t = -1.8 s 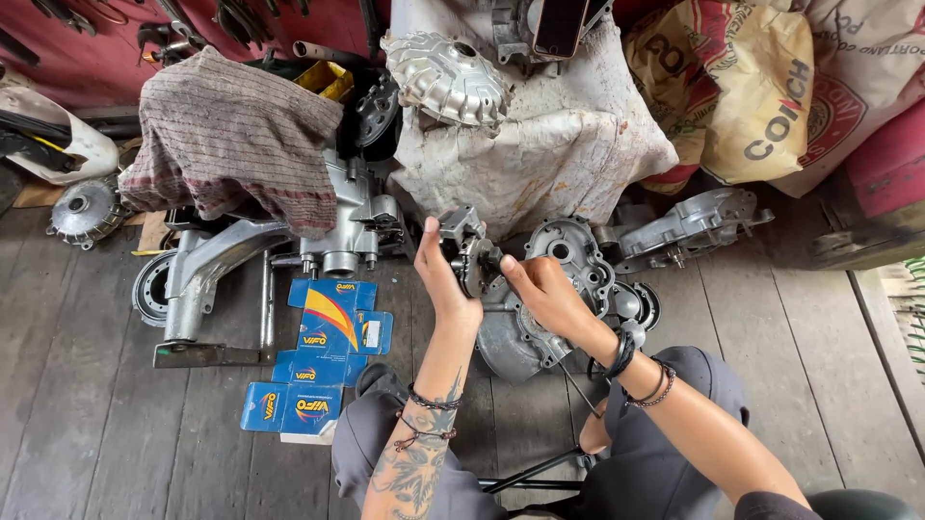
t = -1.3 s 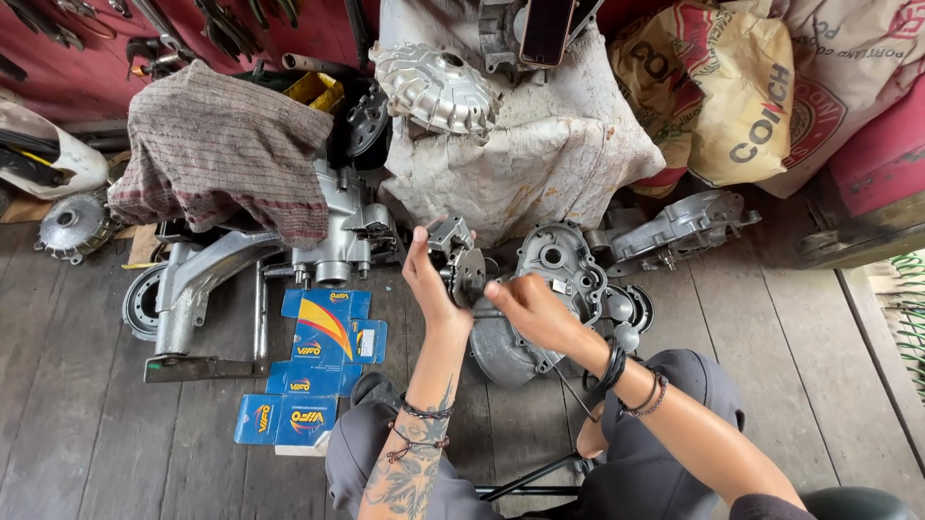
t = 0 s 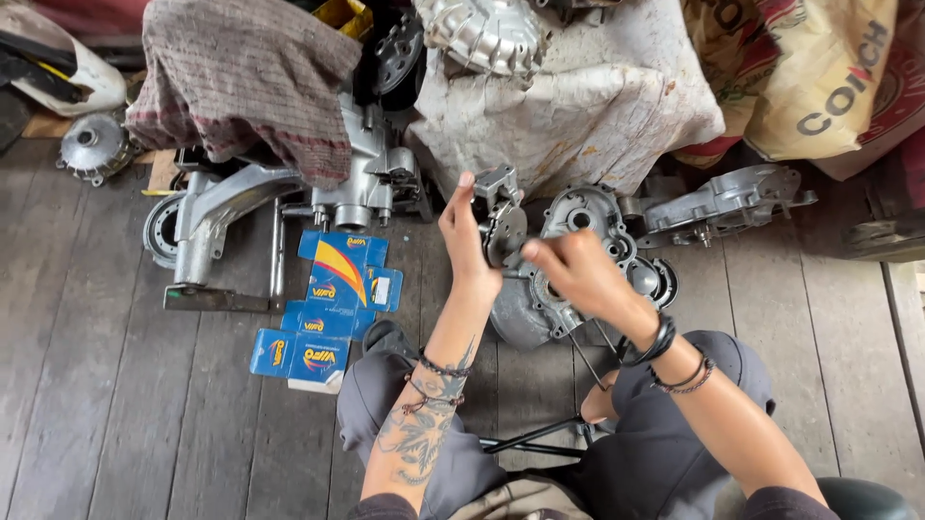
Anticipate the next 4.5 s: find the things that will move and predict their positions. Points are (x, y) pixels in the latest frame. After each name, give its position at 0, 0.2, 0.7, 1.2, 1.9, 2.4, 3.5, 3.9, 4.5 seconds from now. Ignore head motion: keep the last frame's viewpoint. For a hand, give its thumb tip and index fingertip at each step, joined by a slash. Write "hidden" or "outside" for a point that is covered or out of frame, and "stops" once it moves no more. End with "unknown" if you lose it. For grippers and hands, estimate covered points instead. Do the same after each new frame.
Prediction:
silver metal gear selector box: (500, 217) (509, 224) (522, 227) (527, 246) (529, 246) (526, 241) (460, 217) (483, 218) (502, 214)
small dark cleaning brush: (526, 253) (525, 261) (569, 240) (569, 267) (574, 266) (593, 243) (537, 248) (576, 228) (570, 227)
left hand: (468, 175)/(494, 180) (480, 183)/(496, 198) (511, 180)/(516, 216) (538, 196)/(539, 219) (534, 199)/(536, 225) (527, 195)/(516, 207) (404, 191)/(449, 177) (430, 187)/(476, 177) (482, 183)/(501, 185)
right hand: (528, 247)/(567, 284) (524, 255)/(561, 291) (546, 245)/(575, 249) (538, 291)/(573, 270) (542, 289)/(581, 268) (562, 261)/(600, 247) (535, 238)/(565, 290) (576, 206)/(574, 268) (556, 227)/(564, 233)

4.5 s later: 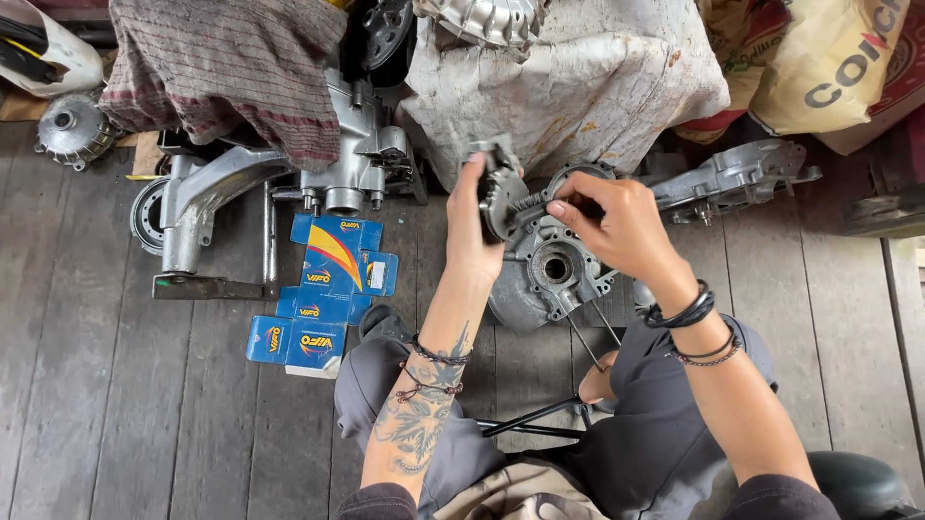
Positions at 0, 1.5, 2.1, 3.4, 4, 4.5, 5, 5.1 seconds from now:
silver metal gear selector box: (499, 189) (513, 207) (507, 204) (479, 187) (471, 183) stops
small dark cleaning brush: (569, 201) (586, 196) (554, 226) (544, 235) (557, 219) (539, 231) (535, 235) (545, 225)
left hand: (478, 157)/(498, 159) (504, 162)/(496, 175) (491, 160)/(512, 173) (444, 151)/(454, 145) (427, 153)/(455, 138) (423, 147)/(451, 142) stops
right hand: (555, 201)/(563, 208) (551, 198)/(570, 192) (529, 220)/(547, 227) (518, 228)/(534, 245) (540, 205)/(547, 223) (522, 222)/(533, 237) (519, 227)/(533, 244) (529, 215)/(541, 230)

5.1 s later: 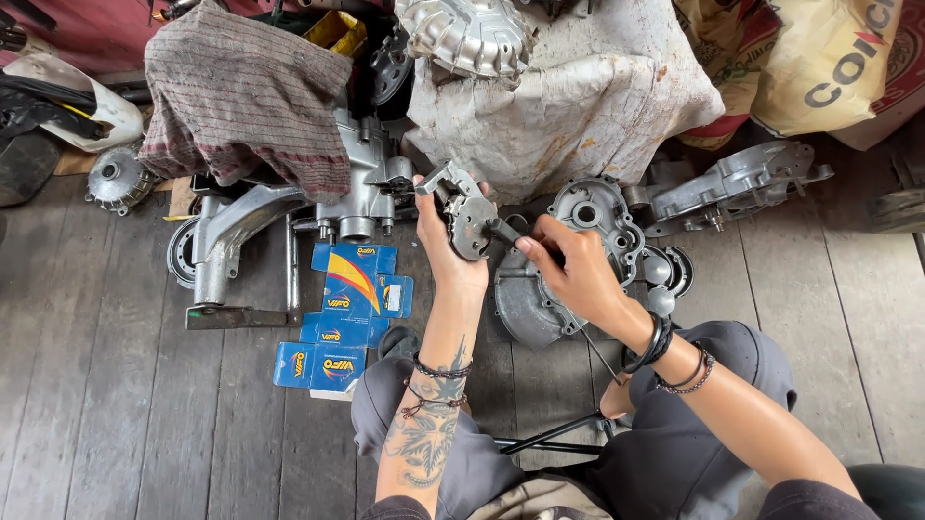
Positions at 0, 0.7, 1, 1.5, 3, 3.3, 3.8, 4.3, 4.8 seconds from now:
silver metal gear selector box: (464, 211) (485, 213) (474, 212) (485, 215) (523, 220) (527, 229) (510, 220) (507, 224) (515, 221)
small dark cleaning brush: (539, 247) (543, 232) (529, 246) (549, 226) (588, 218) (581, 239) (589, 218) (591, 223) (577, 217)
left hand: (414, 182)/(448, 173) (451, 179)/(475, 166) (434, 179)/(458, 166) (455, 177)/(479, 171) (525, 179)/(527, 189) (531, 184)/(533, 195) (490, 174)/(513, 191) (474, 175)/(515, 181) (495, 177)/(511, 176)
right hand: (524, 238)/(537, 252) (541, 223)/(533, 244) (530, 239)/(524, 265) (536, 217)/(539, 234) (556, 234)/(578, 215) (544, 260)/(568, 237) (561, 228)/(584, 217) (562, 221)/(590, 240) (560, 208)/(574, 239)

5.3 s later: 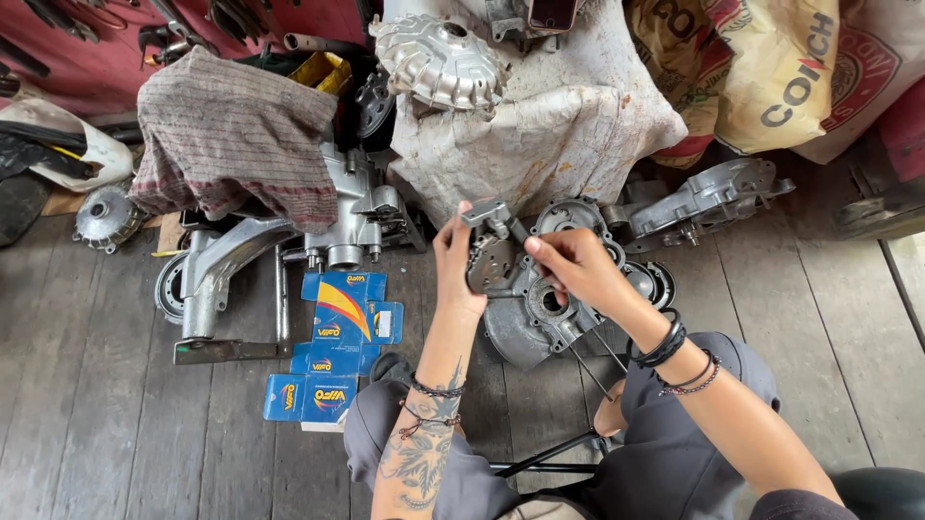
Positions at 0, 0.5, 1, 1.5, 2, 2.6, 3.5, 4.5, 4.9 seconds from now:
silver metal gear selector box: (488, 247) (481, 249) (478, 252) (488, 251) (482, 239) (463, 246) (484, 239) stops
small dark cleaning brush: (539, 251) (535, 259) (538, 260) (607, 204) (569, 241) (537, 257) (549, 254) (547, 256) (540, 261)
left hand: (465, 202)/(466, 221) (452, 202)/(454, 223) (450, 201)/(451, 220) (459, 208)/(508, 202) (444, 203)/(508, 204) (431, 227)/(468, 221) (462, 212)/(486, 217) (474, 221)/(484, 225) (477, 216)/(485, 228)
right hand: (532, 240)/(546, 277) (526, 246)/(550, 285) (527, 248)/(550, 288) (599, 191)/(577, 213) (539, 251)/(576, 252) (498, 272)/(542, 255) (511, 268)/(555, 252) (512, 276)/(555, 254) (505, 284)/(544, 260)

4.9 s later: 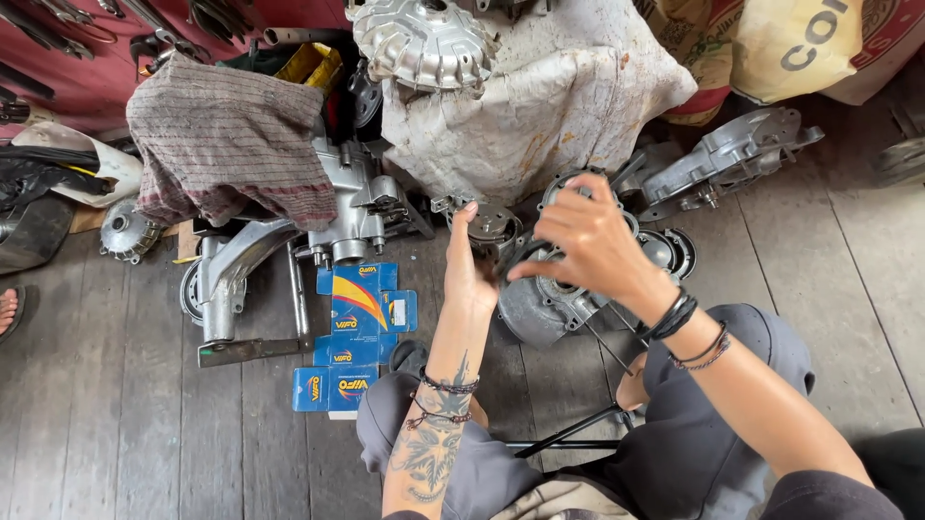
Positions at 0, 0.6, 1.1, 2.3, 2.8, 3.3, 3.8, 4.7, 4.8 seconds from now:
silver metal gear selector box: (488, 230) (484, 230) (482, 232) (471, 240) (478, 225) (472, 242) (481, 252) (490, 261) (493, 262)
small dark cleaning brush: (538, 246) (534, 244) (540, 236) (528, 255) (524, 274) (537, 265) (545, 282) (556, 261) (558, 259)
left hand: (472, 203)/(485, 213) (472, 202)/(479, 211) (464, 208)/(485, 214) (450, 229)/(473, 221) (450, 207)/(489, 177) (449, 208)/(476, 193) (475, 207)/(469, 214) (511, 215)/(491, 218) (501, 223)/(512, 218)
right hand: (503, 273)/(543, 244) (502, 268)/(544, 241) (501, 256)/(548, 236) (488, 274)/(529, 258) (499, 295)/(526, 276) (518, 277)/(528, 261) (512, 291)/(520, 286) (529, 264)/(541, 261) (531, 259)/(545, 256)

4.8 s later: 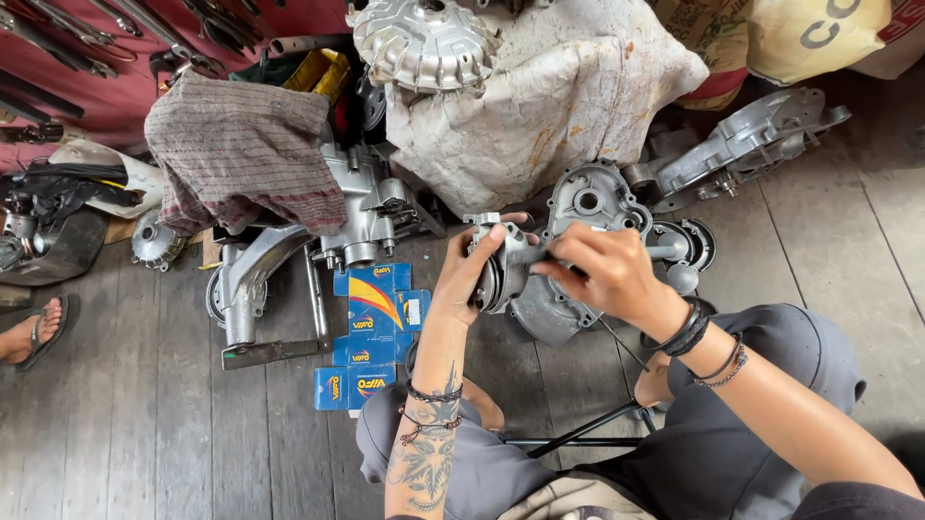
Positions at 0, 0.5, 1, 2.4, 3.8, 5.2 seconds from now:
silver metal gear selector box: (502, 264) (496, 257) (491, 269) (481, 272) (448, 264) (484, 277)
small dark cleaning brush: (567, 260) (557, 276) (546, 292) (547, 256) (509, 299) (548, 264)
left hand: (508, 225)/(520, 219) (476, 204)/(513, 213) (494, 209)/(507, 241) (446, 218)/(505, 227) (410, 224)/(455, 202) (458, 218)/(532, 201)
right hand: (539, 261)/(553, 258) (525, 287)/(536, 280) (524, 300)/(534, 295) (516, 257)/(525, 250) (494, 304)/(503, 297) (525, 265)/(536, 261)

